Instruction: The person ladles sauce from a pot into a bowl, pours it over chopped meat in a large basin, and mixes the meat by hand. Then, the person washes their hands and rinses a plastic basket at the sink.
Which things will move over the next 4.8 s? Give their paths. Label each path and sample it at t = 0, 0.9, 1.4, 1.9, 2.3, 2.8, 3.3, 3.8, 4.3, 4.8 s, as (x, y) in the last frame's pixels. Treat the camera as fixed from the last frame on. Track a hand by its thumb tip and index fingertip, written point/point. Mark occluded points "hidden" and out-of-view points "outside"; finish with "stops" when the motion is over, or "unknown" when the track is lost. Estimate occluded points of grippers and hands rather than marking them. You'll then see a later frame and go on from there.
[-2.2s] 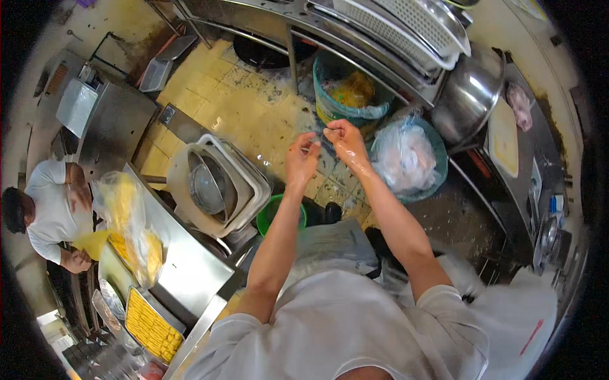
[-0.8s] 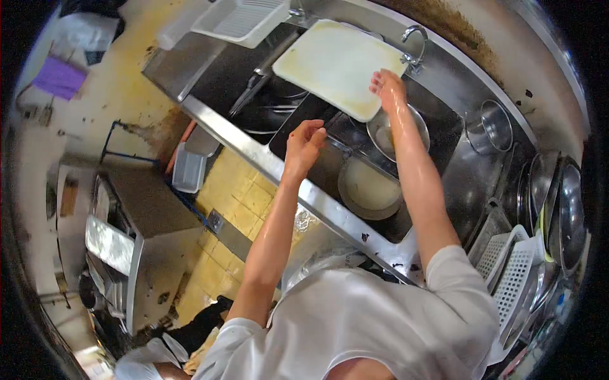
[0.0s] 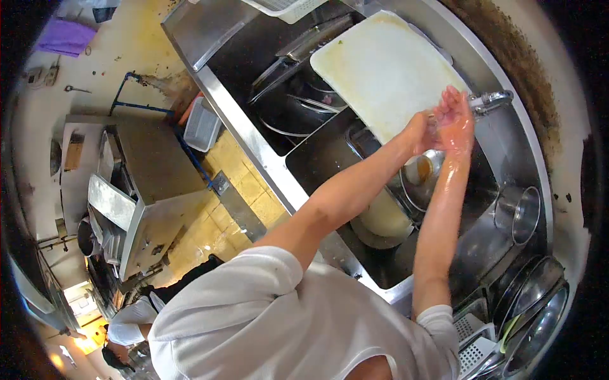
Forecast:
large white perforated plastic basket: (285, 5) (285, 5) (285, 5) (285, 5) (285, 5) (285, 5) (285, 5) outside (340, 100) (382, 150)
left hand: (434, 109)/(447, 123) (469, 99)/(463, 106) (468, 121)/(472, 104) (458, 103)/(461, 117) (467, 84)/(482, 91) (367, 60)/(373, 66) (223, 14)/(231, 17) (235, 22)/(245, 22) (282, 76)/(296, 71) (478, 102)/(475, 87)
right hand: (462, 94)/(450, 90) (418, 127)/(417, 118) (456, 103)/(453, 101) (450, 99)/(456, 90) (452, 148)/(426, 123) (468, 82)/(462, 89) (486, 137)/(480, 132) (374, 42)/(381, 50) (390, 140)/(399, 138) (390, 214)/(399, 207)

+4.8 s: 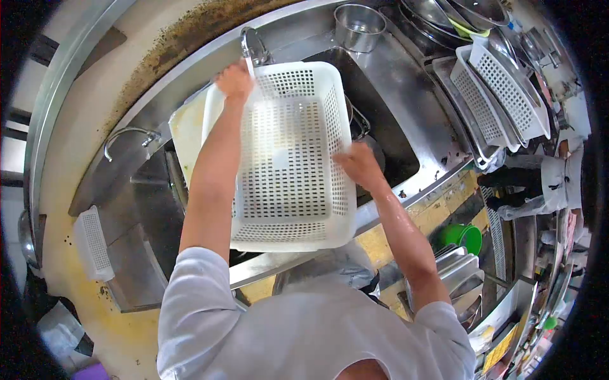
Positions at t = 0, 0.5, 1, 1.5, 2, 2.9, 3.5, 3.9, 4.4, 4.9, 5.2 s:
large white perforated plastic basket: (281, 157) (248, 156) (253, 150) (325, 131) (302, 139) (252, 149) (204, 172) (159, 256) (157, 263) (149, 247) (149, 245)
left hand: (253, 61)/(242, 61) (281, 62)/(275, 63) (292, 85)/(291, 73) (259, 74)/(247, 71) (213, 92)/(215, 97) (188, 197)/(195, 192) (175, 245)/(179, 234) (163, 322)/(164, 313) (158, 327)/(159, 318) (152, 327)/(152, 317) (145, 323)/(146, 311)
right hand: (335, 157)/(331, 148) (293, 143)/(296, 139) (315, 124)/(321, 112) (409, 150)/(409, 141) (389, 156)/(391, 150) (324, 137)/(320, 141) (262, 111)/(266, 119) (210, 80)/(220, 80) (226, 72)/(226, 63) (246, 63)/(247, 57) (247, 74)/(251, 73)

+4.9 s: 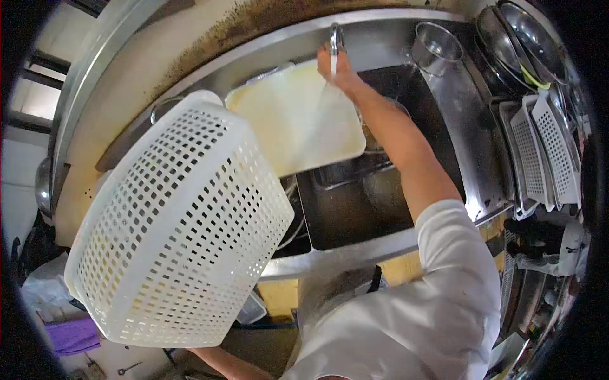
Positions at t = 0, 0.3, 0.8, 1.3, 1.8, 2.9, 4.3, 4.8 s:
large white perforated plastic basket: (181, 226) (182, 226) (264, 215) (431, 279) (487, 315) (525, 283) (550, 297) (545, 315)
left hand: (169, 310)/(170, 298) (163, 305)/(165, 292) (187, 255)/(195, 242) (332, 272)/(349, 244) (481, 298)/(469, 300) (530, 265)/(522, 265) (555, 292)/(555, 288) (550, 311)/(550, 309)
right hand: (321, 58)/(322, 51) (321, 69)/(324, 69) (369, 195)/(363, 178) (465, 321)/(460, 304) (453, 341)/(449, 331) (483, 318)/(478, 315) (538, 314)/(533, 316) (536, 331)/(532, 334)

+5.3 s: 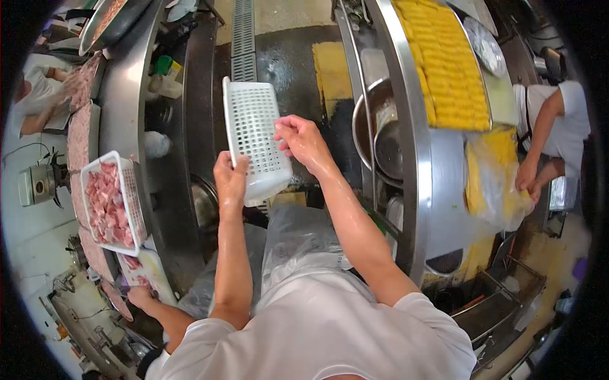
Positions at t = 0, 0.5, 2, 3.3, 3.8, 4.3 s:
large white perforated plastic basket: (256, 141) (212, 32) outside outside outside outside
left hand: (246, 157)/(243, 157) (230, 52)/(226, 43) outside outside stops
right hand: (278, 126)/(275, 125) (232, 22)/(247, 29) outside outside outside outside

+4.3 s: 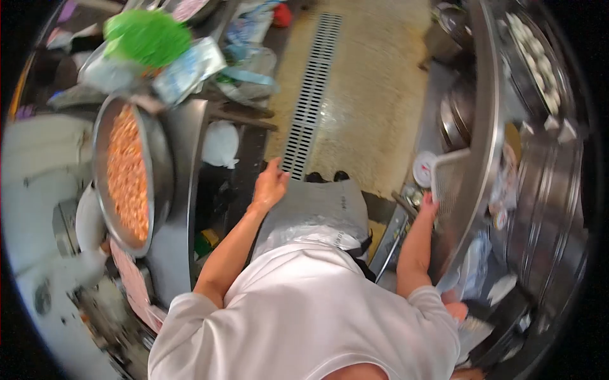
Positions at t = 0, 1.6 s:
left hand: (286, 174)/(279, 159) (245, 122)/(250, 131)
right hand: (437, 198)/(433, 193) (344, 61)/(348, 50)

